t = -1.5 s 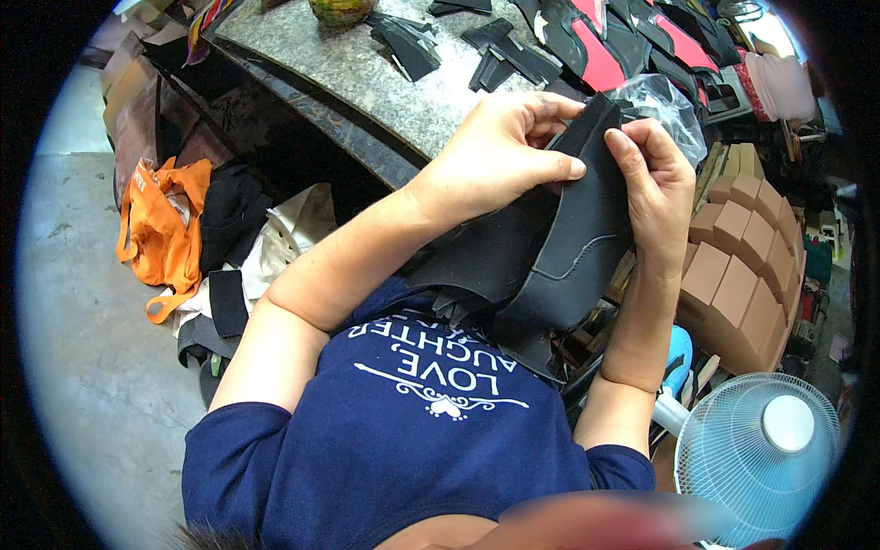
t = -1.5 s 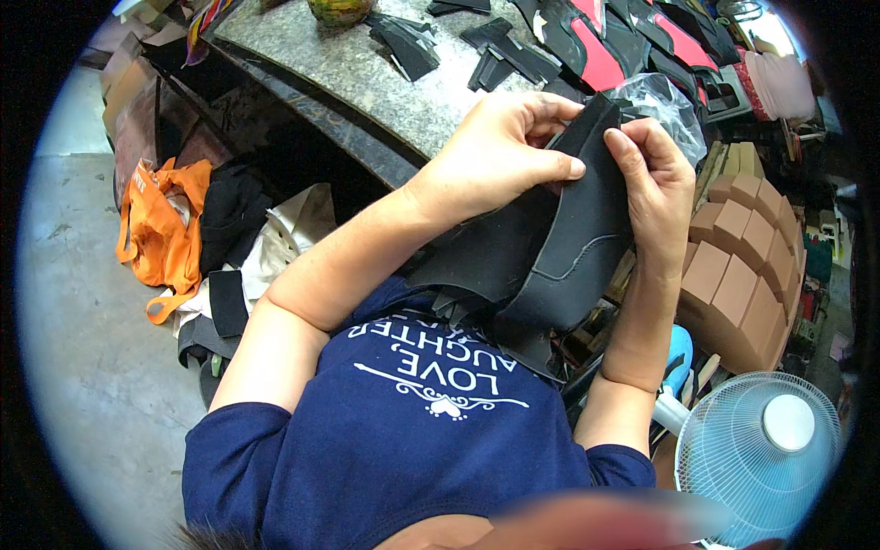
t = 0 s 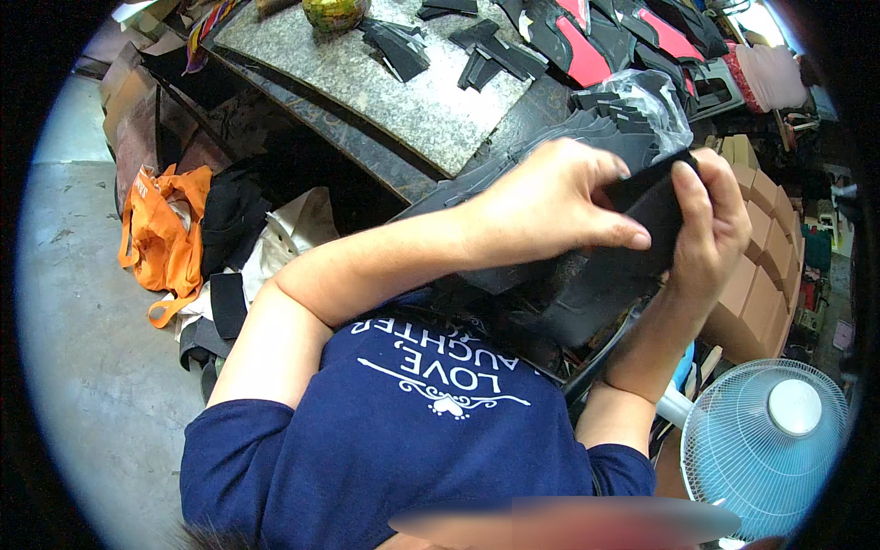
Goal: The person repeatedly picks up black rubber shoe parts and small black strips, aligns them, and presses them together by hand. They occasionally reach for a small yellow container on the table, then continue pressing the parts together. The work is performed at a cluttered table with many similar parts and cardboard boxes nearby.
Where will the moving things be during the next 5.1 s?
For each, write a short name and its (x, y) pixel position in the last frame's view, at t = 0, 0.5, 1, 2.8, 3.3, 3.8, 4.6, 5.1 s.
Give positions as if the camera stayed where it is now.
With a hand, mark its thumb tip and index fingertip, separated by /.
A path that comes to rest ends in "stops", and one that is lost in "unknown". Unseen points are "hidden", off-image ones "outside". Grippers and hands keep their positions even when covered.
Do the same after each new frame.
black stitched rubber shoe panel: (612, 261) (706, 321) (559, 202) (544, 197) stops
black and red rubber shoe panel: (557, 39) (557, 39) (557, 39) (557, 39) (557, 39) (557, 39) outside (745, 241)
left hand: (633, 232)/(634, 212) (599, 395)/(652, 326) (519, 212)/(558, 144) unknown
right hand: (675, 164)/(672, 172) (823, 228)/(796, 213) (646, 122)/(671, 117) unknown

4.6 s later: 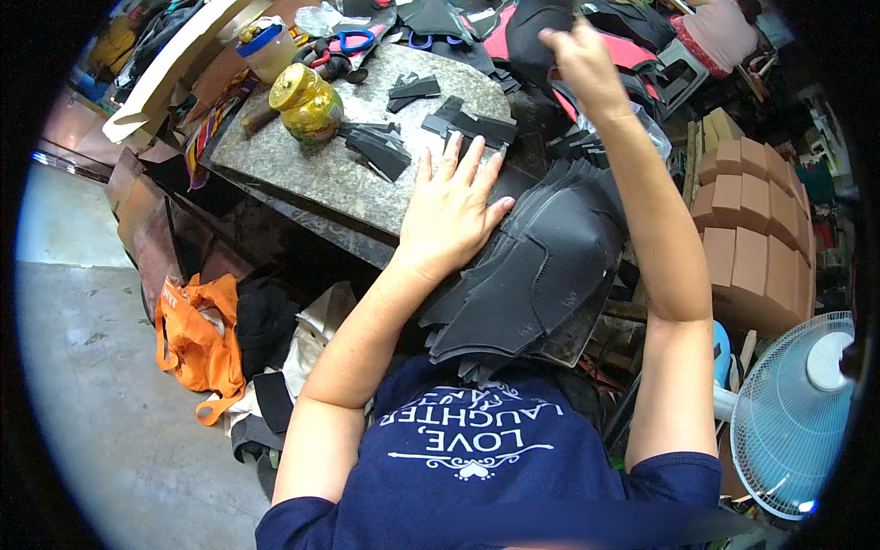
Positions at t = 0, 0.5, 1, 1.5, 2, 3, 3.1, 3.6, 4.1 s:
black and red rubber shoe panel: (539, 39) (735, 236) (583, 262) (619, 283) (580, 240) (585, 238) (586, 239) (584, 233) (587, 272)
small black strip: hidden hidden hidden hidden hidden (385, 145) (388, 134) (394, 133) (526, 167)
left hand: (506, 200)/(496, 153) (499, 195)/(490, 145) (524, 318)/(560, 239) (569, 360)/(568, 306) (400, 163)/(359, 159) (389, 168)/(375, 150) (389, 166)/(376, 150) (399, 150)/(387, 135) (528, 177)/(525, 158)
right hand: (548, 33)/(548, 19) (770, 166)/(752, 142) (626, 243)/(619, 219) (637, 259)/(641, 207) (584, 183)/(590, 151) (591, 185)/(594, 154) (591, 184)/(596, 153) (588, 185)/(591, 152) (587, 230)/(591, 206)

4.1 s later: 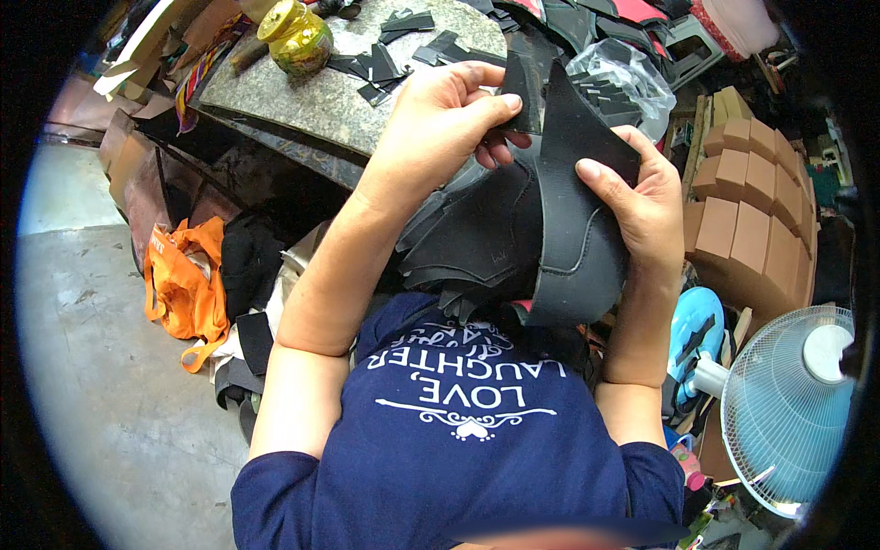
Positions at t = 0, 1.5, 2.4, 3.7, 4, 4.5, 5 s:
black and red rubber shoe panel: (580, 206) (571, 216) (579, 240) (584, 258) (588, 289) (699, 315) (545, 175)
small black strip: (517, 91) (528, 111) (568, 127) (582, 146) hidden hidden hidden
left hand: (519, 99)/(517, 84) (530, 129)/(536, 106) (565, 193)/(567, 163) (582, 188)/(579, 174) (595, 229)/(589, 216) (634, 355)/(648, 298) (464, 219)/(477, 149)
right hand: (581, 156)/(585, 135) (572, 167)/(572, 147) (589, 144)/(594, 155) (596, 144)/(611, 131) (604, 194)/(612, 194) (789, 206)/(765, 202) (623, 112)/(677, 81)

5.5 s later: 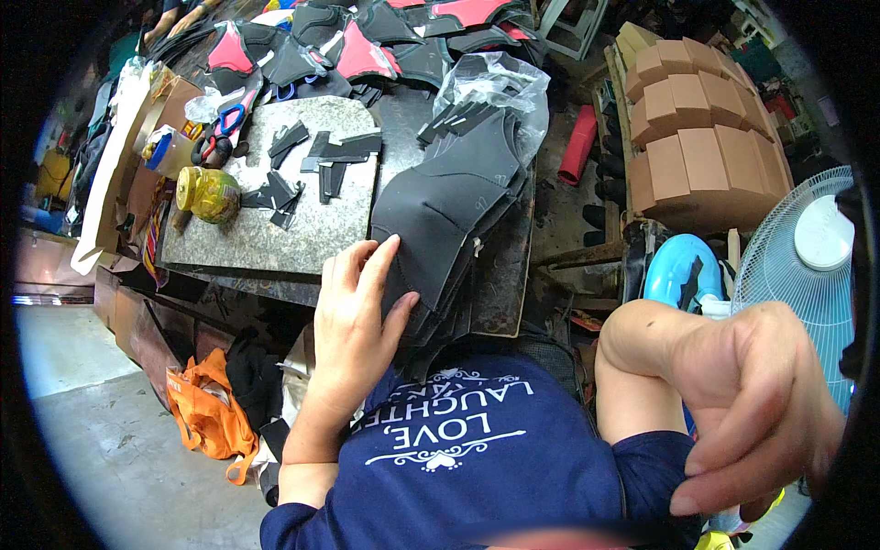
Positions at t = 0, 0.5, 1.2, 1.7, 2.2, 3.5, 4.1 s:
black and red rubber shoe panel: (364, 55) (364, 55) (364, 55) (373, 8) (403, 202) (476, 226) (473, 225)
left hand: (404, 298)/(394, 238) (433, 305)/(408, 221) (464, 305)/(456, 225) (467, 306)/(457, 224) (347, 239)/(362, 164) (287, 187)/(268, 189) (278, 170)/(278, 166)
right hand: (721, 518)/(748, 511) (652, 363)/(690, 345) (393, 74)/(385, 52) (380, 1)/outside (516, 303)/(442, 289) (464, 168)/(463, 141) (462, 169)/(460, 138)

